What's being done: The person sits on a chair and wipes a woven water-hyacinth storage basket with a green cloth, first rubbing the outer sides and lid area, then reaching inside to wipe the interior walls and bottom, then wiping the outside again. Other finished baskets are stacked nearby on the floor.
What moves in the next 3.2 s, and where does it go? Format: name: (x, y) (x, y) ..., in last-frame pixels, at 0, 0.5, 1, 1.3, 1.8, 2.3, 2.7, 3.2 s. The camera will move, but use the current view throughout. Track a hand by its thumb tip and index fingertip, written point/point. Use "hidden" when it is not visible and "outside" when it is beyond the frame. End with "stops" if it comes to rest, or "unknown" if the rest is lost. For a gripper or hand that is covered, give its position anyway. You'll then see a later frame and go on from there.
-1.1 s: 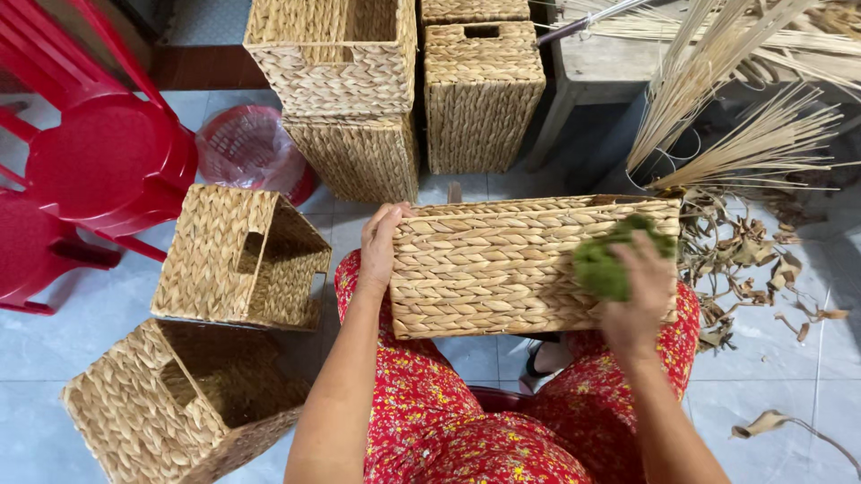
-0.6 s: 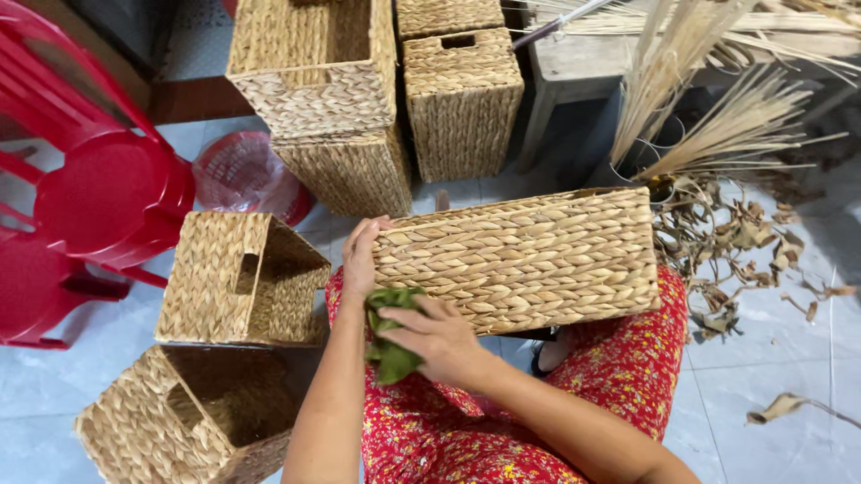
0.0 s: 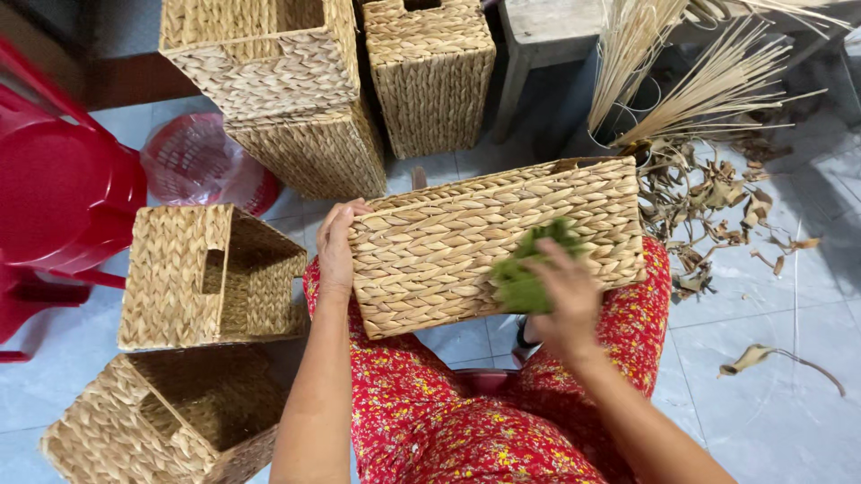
green cloth: (530, 269) (441, 270) (527, 217) (374, 263) (612, 204) (367, 328) (575, 267) (406, 302)
right hand: (533, 295)/(529, 265) (444, 301)/(431, 267) (523, 245)/(522, 202) (387, 297)/(354, 260) (613, 216)/(620, 178) (386, 348)/(354, 325) (575, 289)/(572, 252) (411, 323)/(397, 297)

